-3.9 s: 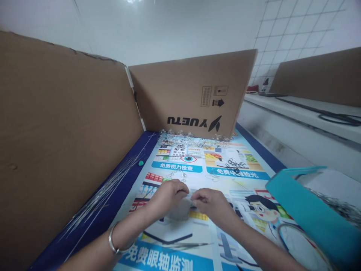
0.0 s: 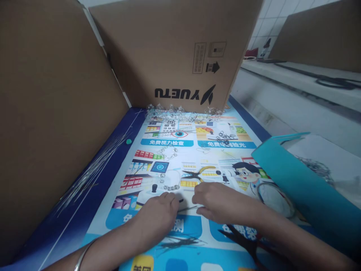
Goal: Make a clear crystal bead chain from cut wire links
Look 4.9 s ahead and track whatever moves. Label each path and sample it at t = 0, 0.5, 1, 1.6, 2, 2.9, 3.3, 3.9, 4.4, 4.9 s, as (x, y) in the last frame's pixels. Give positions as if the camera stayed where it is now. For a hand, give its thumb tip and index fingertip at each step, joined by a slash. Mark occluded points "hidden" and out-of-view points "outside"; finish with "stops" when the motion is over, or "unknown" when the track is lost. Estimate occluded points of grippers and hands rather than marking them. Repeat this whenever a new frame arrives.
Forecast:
bunch of short cut wires: (188, 209) (182, 203) (176, 205) (176, 202) (174, 202) (180, 197) (177, 189) (180, 197) (183, 201) (183, 211)
left hand: (171, 210)/(176, 208) (173, 206)/(176, 209) (177, 192)/(174, 213) (176, 187)/(176, 206) (176, 190)/(180, 205) (177, 196)/(178, 205) (174, 193)/(173, 197) (180, 203)/(184, 210) (184, 206)/(189, 217) (187, 209)/(193, 215)
right hand: (200, 209)/(203, 210) (191, 201)/(195, 206) (194, 194)/(197, 202) (190, 195)/(192, 202) (189, 188)/(198, 200) (191, 186)/(195, 194) (202, 163)/(192, 180) (189, 194)/(186, 197) (184, 199)/(178, 203) (185, 201)/(179, 200)

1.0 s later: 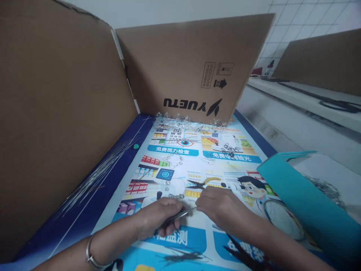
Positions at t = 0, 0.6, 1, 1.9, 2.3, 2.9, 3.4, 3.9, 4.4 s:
bunch of short cut wires: (180, 215) (180, 212) (180, 211) (185, 206) (182, 197) (185, 207) (188, 210) (187, 221) (188, 205)
left hand: (184, 201)/(180, 223) (183, 196)/(182, 216) (183, 199)/(186, 215) (184, 205)/(184, 215) (182, 201)/(179, 206) (187, 213)/(190, 220) (191, 216)/(195, 228) (194, 219)/(199, 227) (189, 210)/(189, 225)
right hand: (200, 205)/(203, 213) (196, 205)/(197, 213) (196, 198)/(204, 211) (198, 196)/(201, 205) (210, 174)/(199, 190) (196, 204)/(192, 207) (191, 209)/(185, 212) (191, 211)/(186, 209) (196, 200)/(193, 202)

